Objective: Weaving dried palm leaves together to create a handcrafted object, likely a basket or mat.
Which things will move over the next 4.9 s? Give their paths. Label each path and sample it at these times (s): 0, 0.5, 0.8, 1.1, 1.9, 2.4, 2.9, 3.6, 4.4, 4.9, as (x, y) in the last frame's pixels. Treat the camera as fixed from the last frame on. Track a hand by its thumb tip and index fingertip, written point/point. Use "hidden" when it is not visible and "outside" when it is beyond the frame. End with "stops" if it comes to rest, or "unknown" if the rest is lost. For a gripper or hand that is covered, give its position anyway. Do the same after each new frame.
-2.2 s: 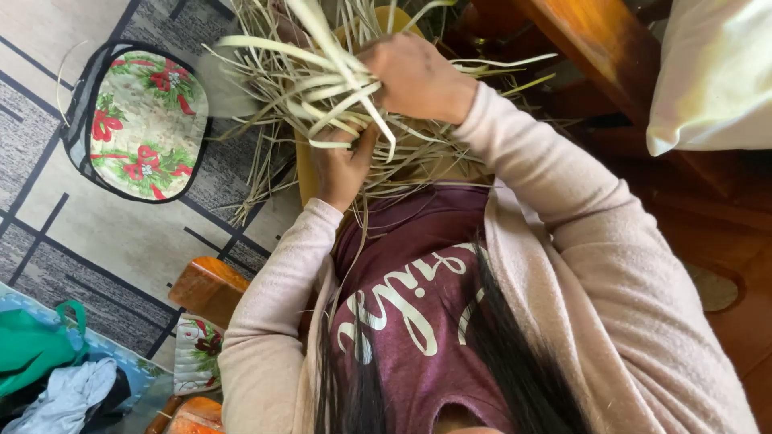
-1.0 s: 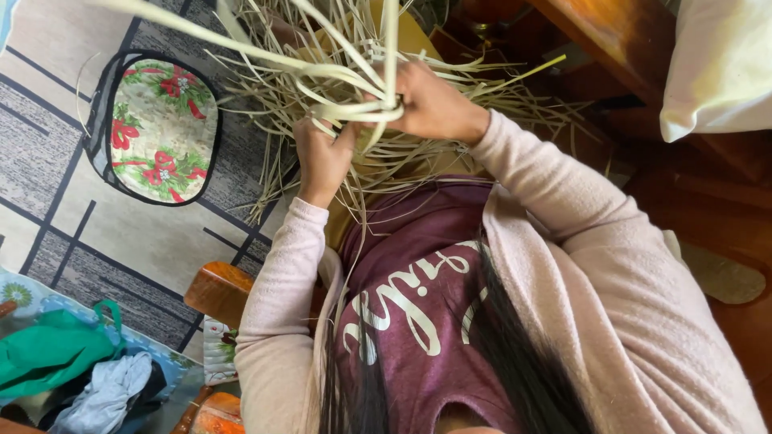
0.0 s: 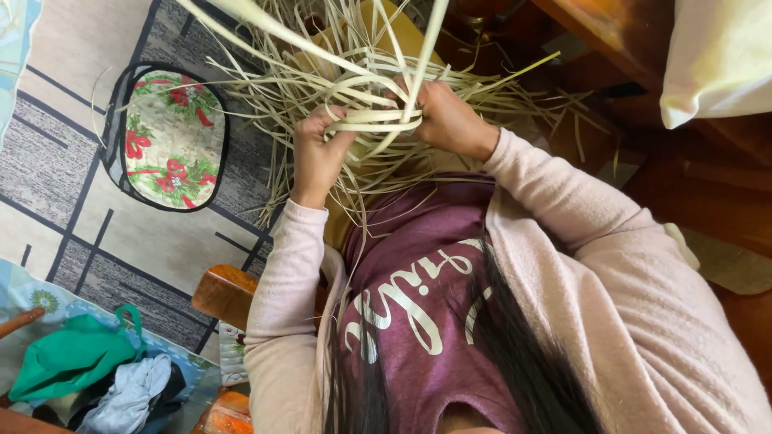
woven palm leaf piece with loose strips: (364, 102) (360, 96) (353, 95) (353, 93) (363, 102) (362, 100) (366, 119) (342, 90) (357, 97) (350, 103)
left hand: (360, 121)/(363, 118) (373, 116)/(364, 102) (373, 121)/(366, 107) (378, 120)/(369, 111) (380, 129)/(375, 102) (374, 104)/(366, 77) (368, 83)/(364, 67) (227, 26)/(269, 39) (351, 105)/(342, 101) (348, 104)/(348, 129)
right hand: (397, 127)/(386, 107) (366, 109)/(373, 118) (362, 98)/(365, 84) (354, 95)/(355, 91) (369, 110)/(355, 102) (376, 126)/(364, 109) (380, 136)/(351, 71) (476, 201)/(413, 156) (524, 154)/(465, 168) (322, 98)/(307, 102)

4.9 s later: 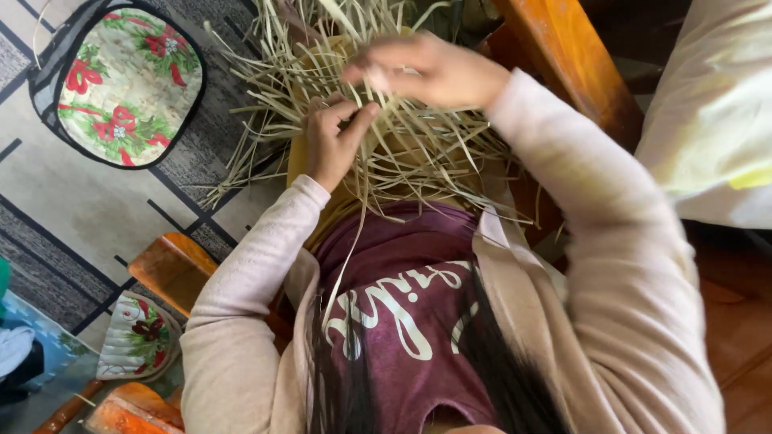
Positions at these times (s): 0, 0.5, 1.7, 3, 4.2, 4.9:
woven palm leaf piece with loose strips: (376, 106) (354, 104) (364, 110) (368, 112) (373, 118) (381, 113)
left hand: (376, 106)/(365, 129) (333, 108)/(336, 104) (356, 118)/(352, 126) (362, 116)/(364, 118) (348, 128)/(346, 124) (354, 127)/(345, 127)
right hand: (373, 90)/(349, 90) (331, 61)/(325, 73) (360, 90)/(363, 101) (358, 96)/(357, 93) (399, 107)/(395, 95) (408, 106)/(400, 98)

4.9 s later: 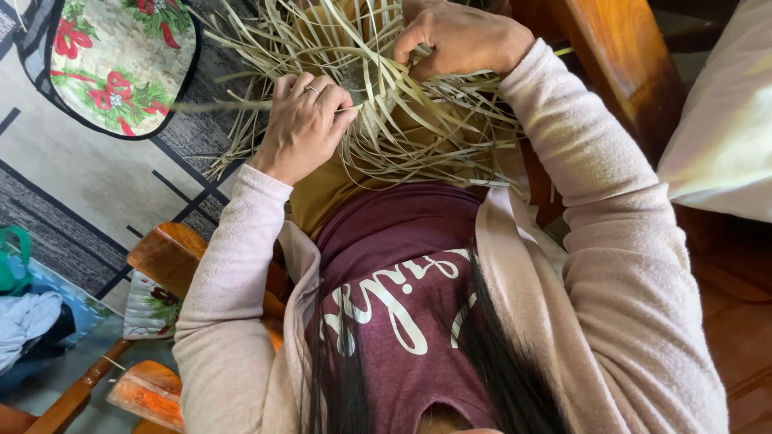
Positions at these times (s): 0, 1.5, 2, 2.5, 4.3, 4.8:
woven palm leaf piece with loose strips: (384, 90) (381, 90) (381, 91) (390, 78) (368, 75) (359, 86)
left hand: (353, 107)/(343, 107) (351, 112)/(340, 110) (343, 110)/(342, 105) (350, 109)/(345, 116) (331, 205)/(327, 194) (308, 123)/(299, 115)
right hand: (414, 81)/(405, 71) (421, 84)/(418, 87) (416, 84)/(407, 47) (386, 148)/(397, 140) (277, 164)/(272, 175) (289, 164)/(289, 171)

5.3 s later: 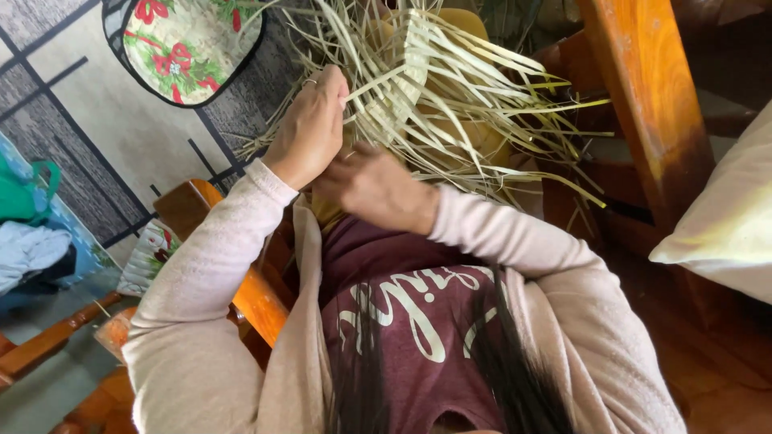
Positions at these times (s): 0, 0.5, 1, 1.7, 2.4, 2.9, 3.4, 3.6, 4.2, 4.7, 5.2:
woven palm leaf piece with loose strips: (396, 94) (388, 103) (389, 111) (403, 111) (397, 106) (400, 106) (409, 104) (412, 105) (414, 103) stops
left hand: (333, 97)/(340, 107) (352, 118)/(363, 111) (349, 123)/(361, 122) (402, 133)/(396, 131) (379, 124)/(385, 125) (390, 127)/(385, 124) (395, 119)/(393, 112) (396, 117)/(396, 116) (402, 137)/(397, 133) (399, 125)/(401, 125) (395, 127)/(393, 122)
right hand: (325, 181)/(318, 179) (388, 108)/(391, 102) (399, 125)/(403, 101) (400, 110)/(404, 107) (391, 147)/(406, 136) (396, 142)/(411, 134) (409, 133)/(416, 115) (425, 128)/(419, 105) (406, 117)/(416, 114) (398, 137)/(397, 134) (402, 145)/(397, 138)

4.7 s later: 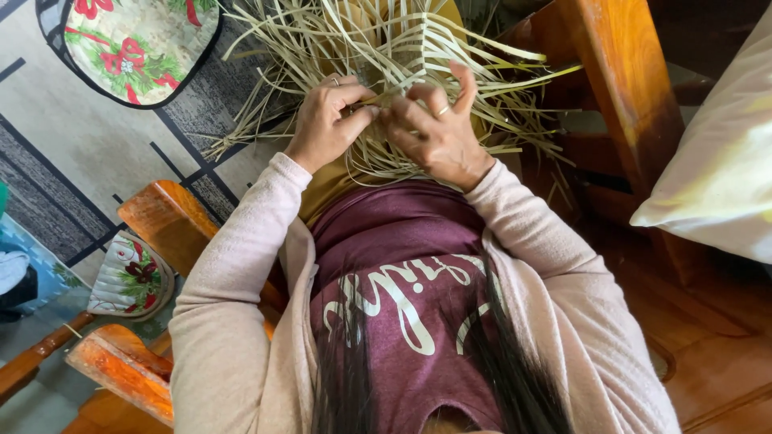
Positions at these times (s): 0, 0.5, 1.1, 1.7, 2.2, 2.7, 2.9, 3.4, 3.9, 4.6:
woven palm leaf piece with loose strips: (396, 82) (398, 83) (388, 98) (385, 97) (391, 99) (390, 90) (396, 95) (397, 98) (389, 103) (385, 97)
left hand: (378, 108)/(380, 108) (373, 111)/(371, 105) (366, 124)/(364, 127) (364, 121)/(363, 121) (368, 123)/(362, 132) (360, 125)/(365, 125) (375, 132)/(373, 130) (380, 129)/(379, 133) (393, 129)/(385, 133) (384, 121)/(382, 117)
right hand: (377, 121)/(377, 117) (383, 128)/(377, 121) (396, 108)/(397, 97) (344, 102)/(363, 99) (364, 64)/(370, 55) (371, 160)/(381, 160) (386, 159)/(386, 156) (398, 154)/(402, 148) (376, 100)/(382, 98) (377, 112)/(380, 124)

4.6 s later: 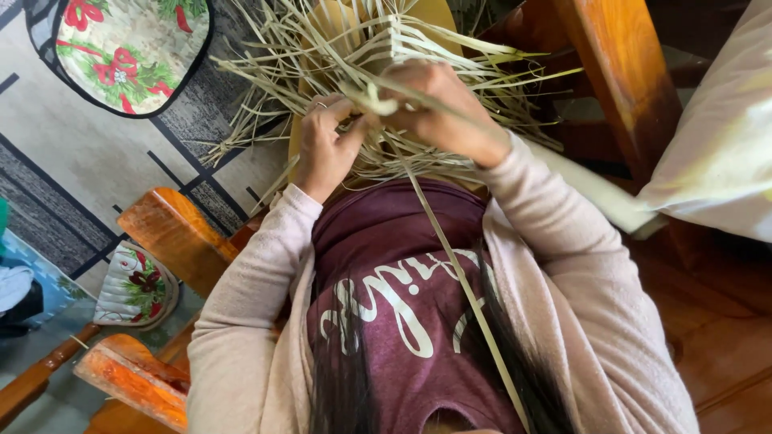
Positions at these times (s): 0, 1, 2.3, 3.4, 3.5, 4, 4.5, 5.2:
woven palm leaf piece with loose strips: (376, 90) (389, 99) (382, 100) (387, 100) (388, 101) (390, 99) (384, 96) (390, 86)
left hand: (377, 116)/(375, 111) (389, 123)/(383, 122) (387, 116)/(386, 116) (379, 100)/(378, 102) (383, 100)/(381, 108) (404, 127)/(392, 125) (397, 115)/(388, 103) (396, 114)/(402, 107)
right hand: (369, 106)/(373, 118) (392, 107)/(391, 115) (379, 97)/(384, 104) (393, 122)/(389, 121) (399, 110)/(397, 113) (385, 88)/(383, 96) (386, 90)/(411, 103) (381, 152)/(391, 129)

